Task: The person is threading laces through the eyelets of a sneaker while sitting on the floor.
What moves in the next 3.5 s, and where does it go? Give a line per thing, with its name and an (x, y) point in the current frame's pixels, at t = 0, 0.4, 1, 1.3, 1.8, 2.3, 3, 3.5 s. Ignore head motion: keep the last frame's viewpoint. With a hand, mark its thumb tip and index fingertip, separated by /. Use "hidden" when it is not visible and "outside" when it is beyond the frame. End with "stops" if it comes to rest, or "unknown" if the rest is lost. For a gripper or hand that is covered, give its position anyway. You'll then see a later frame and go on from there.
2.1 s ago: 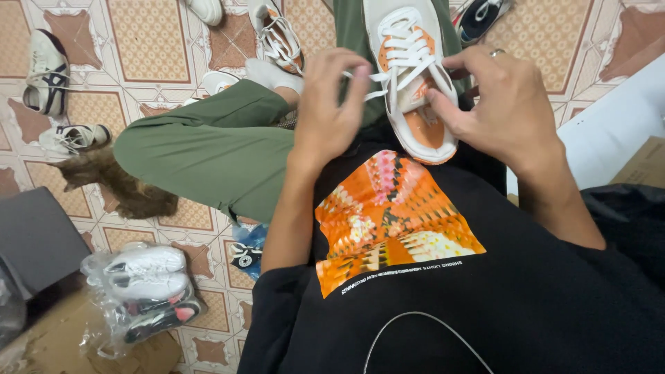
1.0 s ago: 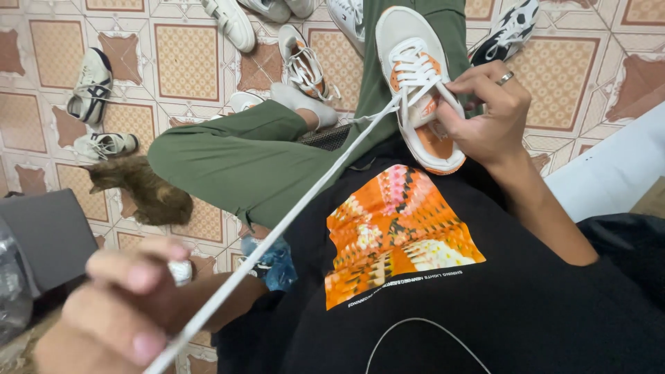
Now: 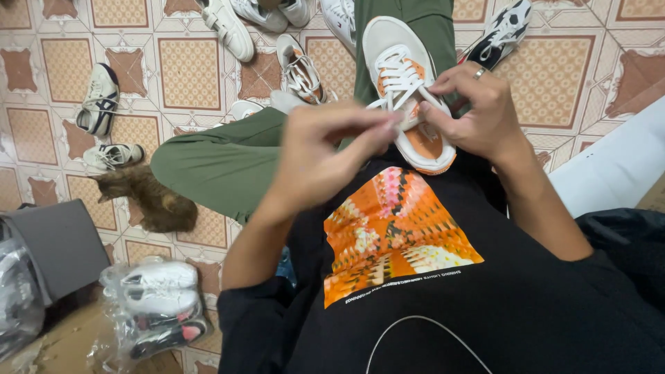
white and orange sneaker: (407, 93) (405, 87) (403, 82) (403, 78) (408, 79) (407, 97) stops
white sneaker shoelace: (395, 96) (404, 81) (409, 80) (406, 74) (407, 74) (425, 87) (433, 83) (450, 80)
left hand: (389, 139)/(396, 117) (414, 106)/(409, 105) (417, 101)/(413, 101) (417, 100)/(414, 98) (416, 100)/(414, 94) (401, 108)/(396, 116) (396, 94)/(397, 110) (385, 88)/(388, 92)
right hand: (427, 107)/(436, 93) (436, 104)/(437, 90) (439, 97)/(437, 85) (434, 104)/(431, 82) (435, 88)/(428, 84) (474, 37)/(477, 42) (496, 21)/(490, 28) outside

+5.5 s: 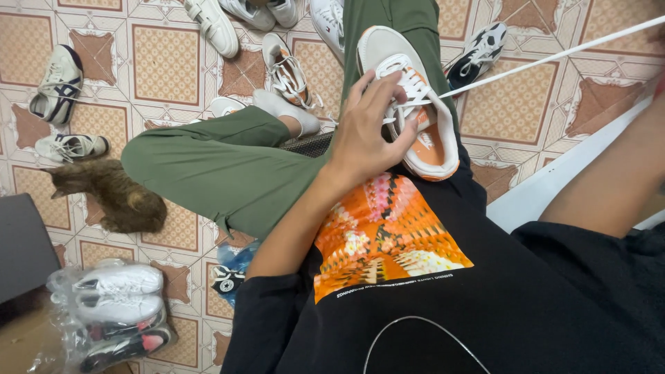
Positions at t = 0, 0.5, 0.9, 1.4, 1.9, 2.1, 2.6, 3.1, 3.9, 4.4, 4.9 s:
white and orange sneaker: (412, 102) (424, 95) (416, 100) (413, 83) (412, 79) (411, 82) (409, 82) (403, 80) (402, 85) (402, 88) (404, 91)
white sneaker shoelace: hidden hidden hidden (410, 84) (403, 84) (402, 87) (402, 85) (399, 84) (400, 89) (400, 88) (395, 93)
left hand: (410, 121)/(402, 76) (415, 129)/(413, 97) (400, 123)/(393, 106) (395, 121)/(386, 101) (390, 119)/(383, 101) (389, 119)/(383, 101) (388, 122)/(383, 101) (384, 121)/(383, 98) (390, 128)/(389, 103) (390, 118)/(390, 103) (364, 111)/(365, 102)

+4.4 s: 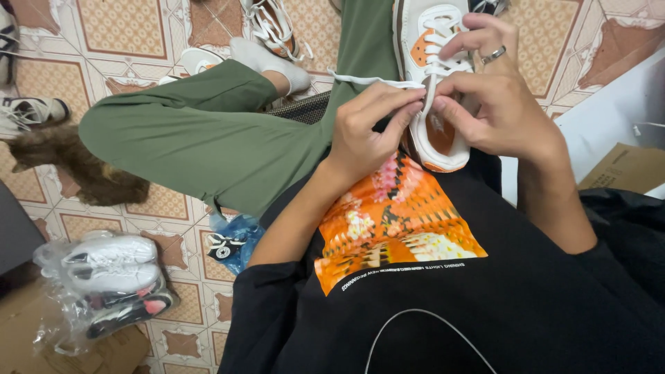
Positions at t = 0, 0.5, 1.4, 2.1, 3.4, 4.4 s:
white and orange sneaker: (434, 71) (435, 73) (438, 78) (436, 74) (422, 80) (415, 66)
white sneaker shoelace: (432, 71) (427, 77) (383, 109) (426, 82) (427, 128) (427, 71)
left hand: (418, 108)/(421, 92) (388, 100)/(391, 91) (201, 159)/(192, 163) (351, 71)/(309, 10) outside (439, 109)/(434, 101)
right hand: (439, 103)/(442, 106) (437, 107)/(444, 103) (452, 116)/(466, 105) (442, 109)/(478, 79) (446, 106)/(471, 101) (460, 108)/(460, 91)

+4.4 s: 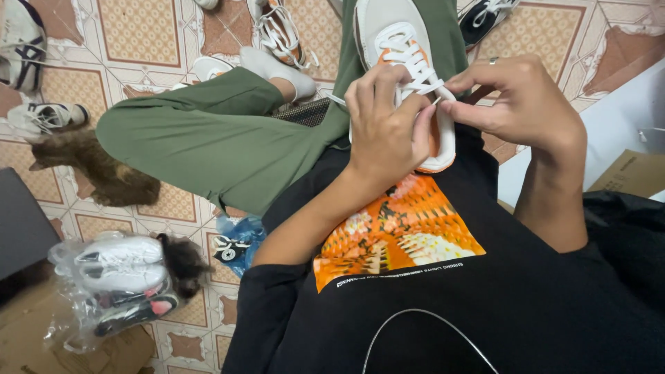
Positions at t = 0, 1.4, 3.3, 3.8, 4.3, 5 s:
white and orange sneaker: (407, 69) (408, 73) (410, 88) (200, 36) (249, 46) (257, 49)
white sneaker shoelace: (418, 73) (417, 73) (436, 91) (180, 29) (237, 34) (249, 43)
left hand: (430, 109)/(425, 102) (427, 109)/(424, 107) (384, 122)/(366, 73) (191, 39)/(141, 6) (236, 28)/(213, 23) (243, 48)/(218, 33)
right hand: (453, 109)/(453, 92) (444, 112)/(447, 93) outside outside outside outside

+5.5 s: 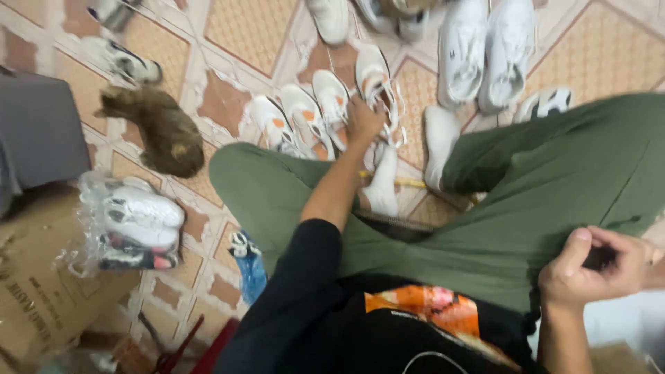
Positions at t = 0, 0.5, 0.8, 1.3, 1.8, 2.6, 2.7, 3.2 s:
long flat white shoelace: (387, 108) (373, 126) (455, 176) (474, 254) (471, 207) (504, 206) (496, 176) (661, 306)
left hand: (375, 110)/(353, 98) (361, 124)/(365, 118) (469, 232)/(460, 227) outside (192, 255)/(204, 256) (302, 245)/(302, 221) (370, 262)/(379, 242) outside
right hand: (584, 235)/(590, 237) (564, 234)/(568, 235) (503, 235)/(486, 219) outside outside outside outside outside

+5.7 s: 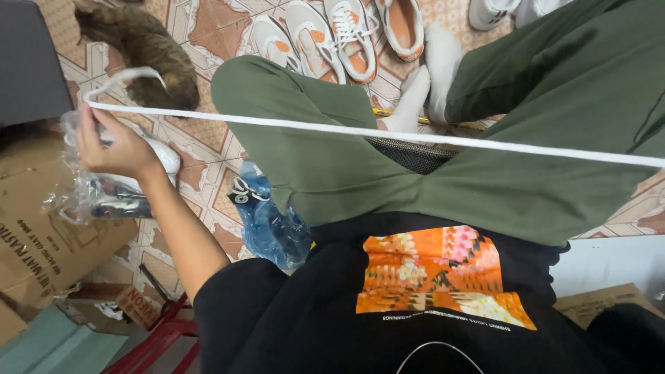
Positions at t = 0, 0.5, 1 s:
long flat white shoelace: (374, 133) (497, 144) outside
left hand: (94, 110)/(82, 101) (332, 69)/(333, 66) outside

